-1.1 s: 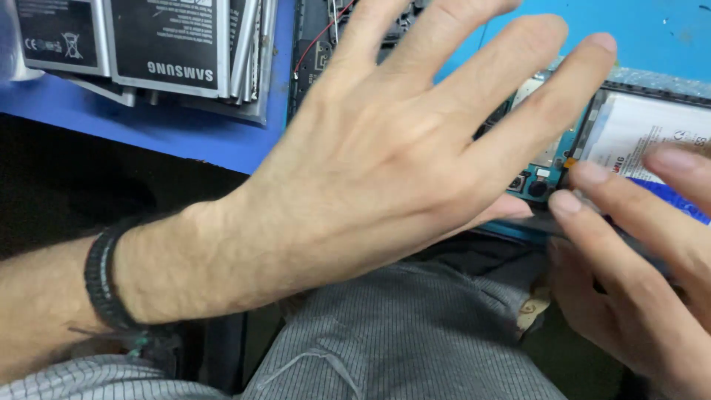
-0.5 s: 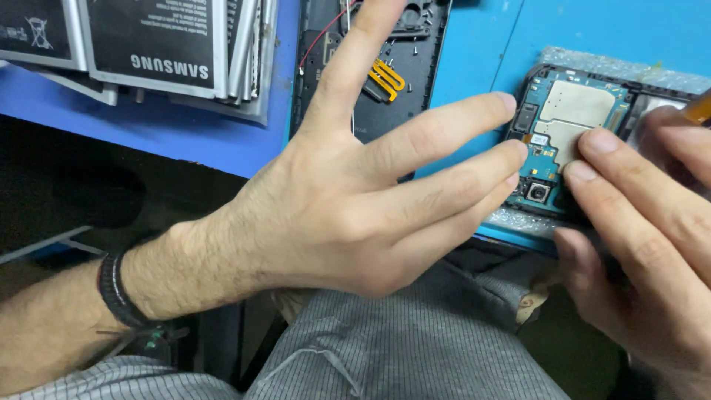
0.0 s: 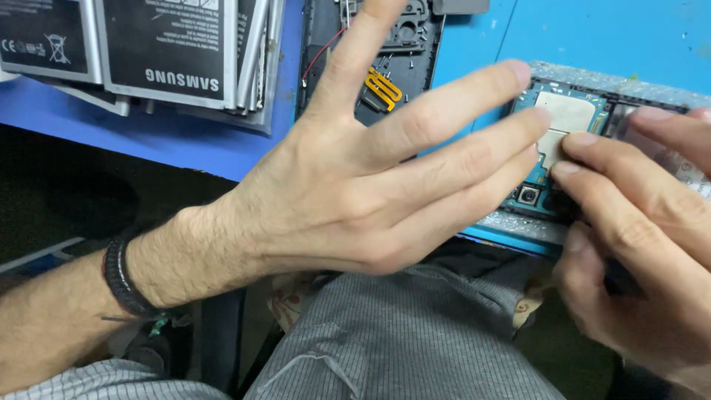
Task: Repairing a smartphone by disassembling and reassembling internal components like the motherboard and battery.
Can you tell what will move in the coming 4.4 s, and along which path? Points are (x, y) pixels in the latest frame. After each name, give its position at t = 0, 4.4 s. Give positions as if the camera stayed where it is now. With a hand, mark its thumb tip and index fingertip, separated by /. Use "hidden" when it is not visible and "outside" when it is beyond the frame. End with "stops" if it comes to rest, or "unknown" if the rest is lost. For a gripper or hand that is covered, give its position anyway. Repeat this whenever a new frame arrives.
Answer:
left hand: (503, 171)/(509, 150) (510, 119)/(516, 156)
right hand: (597, 224)/(560, 173) outside

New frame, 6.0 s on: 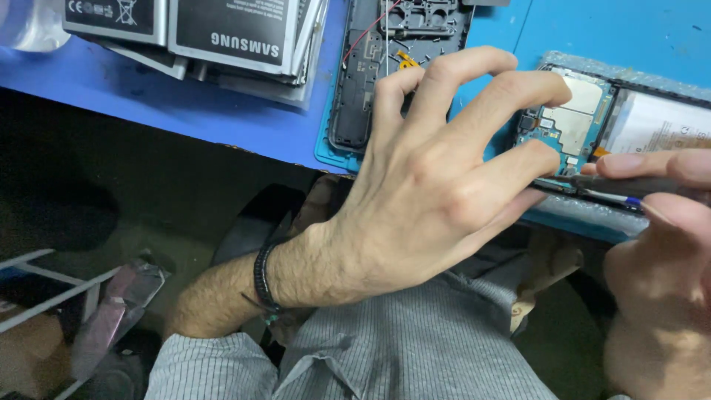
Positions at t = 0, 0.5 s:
left hand: (529, 170)/(525, 168) (523, 163)/(543, 149)

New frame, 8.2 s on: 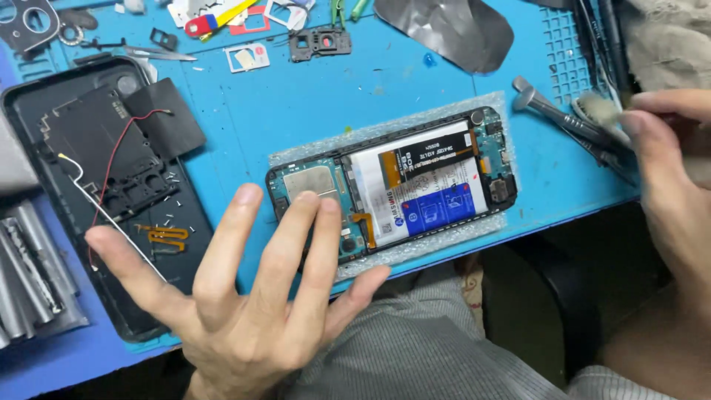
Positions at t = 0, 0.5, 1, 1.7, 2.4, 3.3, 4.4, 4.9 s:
small white cleaning brush: (602, 111) (544, 155) (483, 201) (368, 164) (374, 190) (369, 194) (406, 175) (354, 163)
left hand: (400, 273)/(328, 211) (351, 285)/(314, 207) (361, 289)/(314, 211) (378, 246)/(318, 216) (371, 250)/(319, 223) (382, 257)/(324, 218) (380, 259)/(327, 217) (374, 265)/(322, 218)

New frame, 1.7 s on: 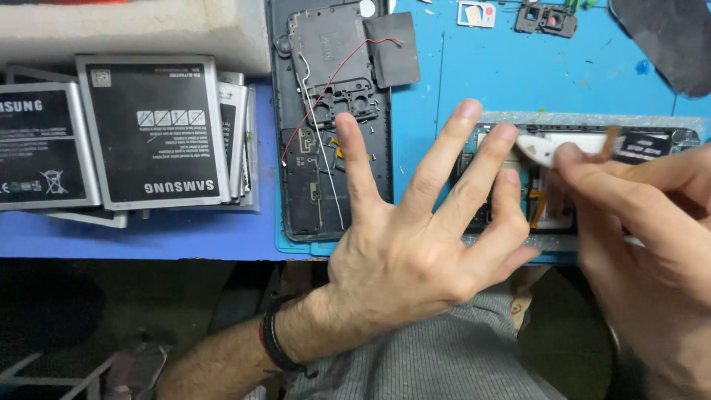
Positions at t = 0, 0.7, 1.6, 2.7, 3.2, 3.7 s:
small white cleaning brush: (541, 150) (534, 177) (530, 179) (565, 173) (531, 144) (531, 183)
left hand: (553, 226)/(511, 179) (556, 226)/(511, 186) (555, 236)/(509, 184) stops
right hand: (566, 172)/(568, 156) (576, 191)/(561, 182) (568, 195)/(557, 188) (608, 198)/(605, 187) (566, 158)/(559, 173) (569, 180)/(553, 184)

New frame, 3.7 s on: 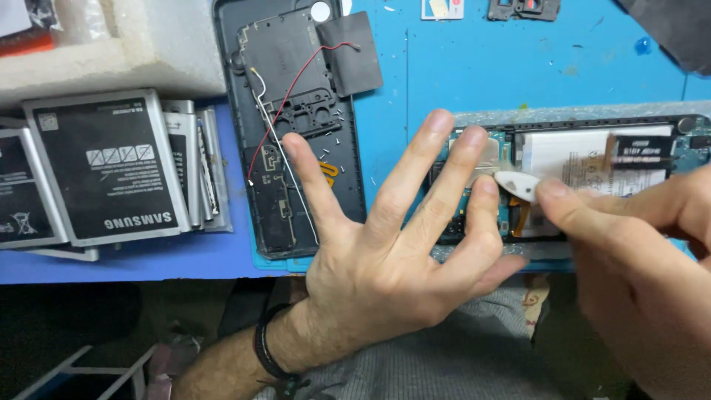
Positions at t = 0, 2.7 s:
black and orange flex cable: (641, 152) (607, 147)
left hand: (538, 248)/(486, 196) (528, 268)/(480, 196)
right hand: (560, 181)/(541, 186) (597, 173)/(611, 166)

